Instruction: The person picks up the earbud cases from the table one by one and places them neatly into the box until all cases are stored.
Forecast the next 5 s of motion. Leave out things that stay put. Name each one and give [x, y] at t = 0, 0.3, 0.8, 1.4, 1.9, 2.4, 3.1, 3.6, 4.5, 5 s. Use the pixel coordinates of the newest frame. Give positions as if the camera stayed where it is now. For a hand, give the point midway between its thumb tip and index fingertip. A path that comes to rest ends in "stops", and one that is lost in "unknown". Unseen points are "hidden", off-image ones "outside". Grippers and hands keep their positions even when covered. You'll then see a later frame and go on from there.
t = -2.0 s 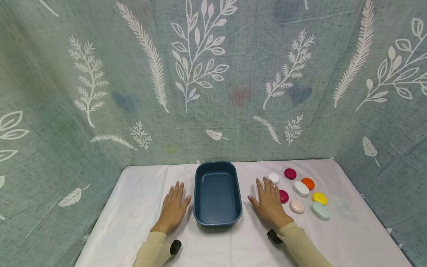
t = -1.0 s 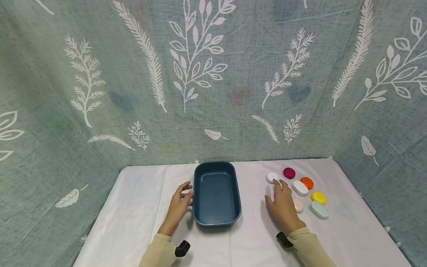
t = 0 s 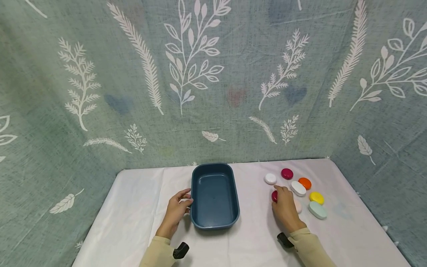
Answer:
round magenta earbud case: [277, 196] [276, 196] [271, 197] [266, 195] [259, 192] [252, 186] [243, 179] [234, 175] [218, 172] [212, 173]
right hand: [268, 195] [269, 197] [263, 197] [257, 195] [251, 193] [244, 187] [234, 179] [224, 175] [209, 173] [202, 173]

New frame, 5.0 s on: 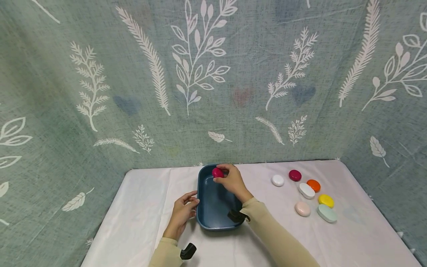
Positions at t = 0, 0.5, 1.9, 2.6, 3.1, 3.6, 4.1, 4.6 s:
round magenta earbud case: [218, 174] [214, 175] [210, 182] stops
right hand: [208, 174] [204, 175] [203, 178] [211, 173] [224, 172] [237, 175] [250, 180] [263, 185]

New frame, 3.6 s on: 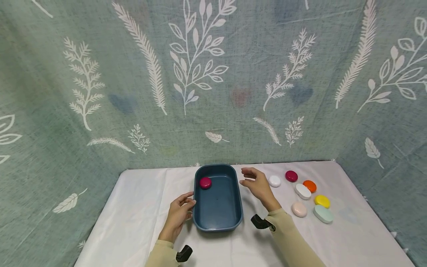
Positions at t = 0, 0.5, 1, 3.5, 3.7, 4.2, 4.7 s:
round pale pink earbud case: [299, 209] [299, 209] [299, 209] [297, 210] [295, 209] [287, 203] [279, 198]
right hand: [234, 176] [247, 181] [260, 186] [290, 210] [287, 208] [278, 203] [271, 199]

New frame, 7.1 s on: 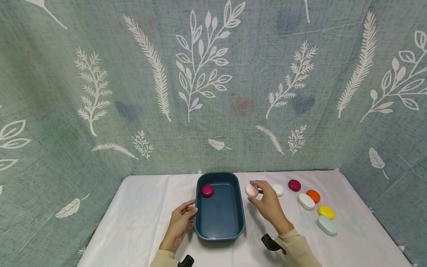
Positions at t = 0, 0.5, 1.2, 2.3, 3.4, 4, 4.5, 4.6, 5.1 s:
round pale pink earbud case: [252, 191] [241, 185] [228, 183] [215, 188] [210, 193] [208, 202] stops
right hand: [243, 191] [233, 186] [218, 184] [206, 189] [200, 194] [199, 198] [210, 190] [214, 189] [234, 187]

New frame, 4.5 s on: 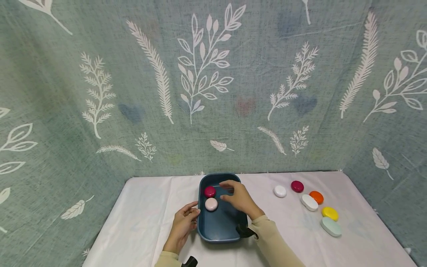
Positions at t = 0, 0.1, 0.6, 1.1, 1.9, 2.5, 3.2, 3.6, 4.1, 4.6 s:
round white earbud case: [280, 191] [280, 191] [280, 191] [280, 191] [280, 191] [280, 191] [278, 192] [277, 192] [275, 193] [270, 193]
right hand: [213, 191] [216, 190] [237, 188] [252, 190] [265, 192] [270, 191] unknown

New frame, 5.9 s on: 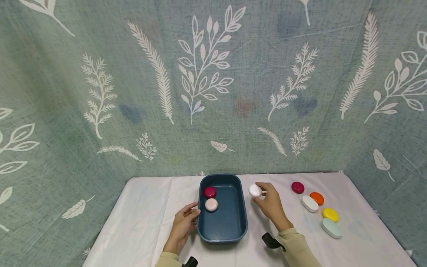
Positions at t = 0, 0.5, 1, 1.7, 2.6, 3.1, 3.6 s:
round white earbud case: [256, 191] [247, 191] [240, 191] [230, 193] [219, 198] [216, 199] [212, 204]
right hand: [248, 192] [240, 192] [232, 193] [222, 194] [211, 199] [207, 201] [205, 206]

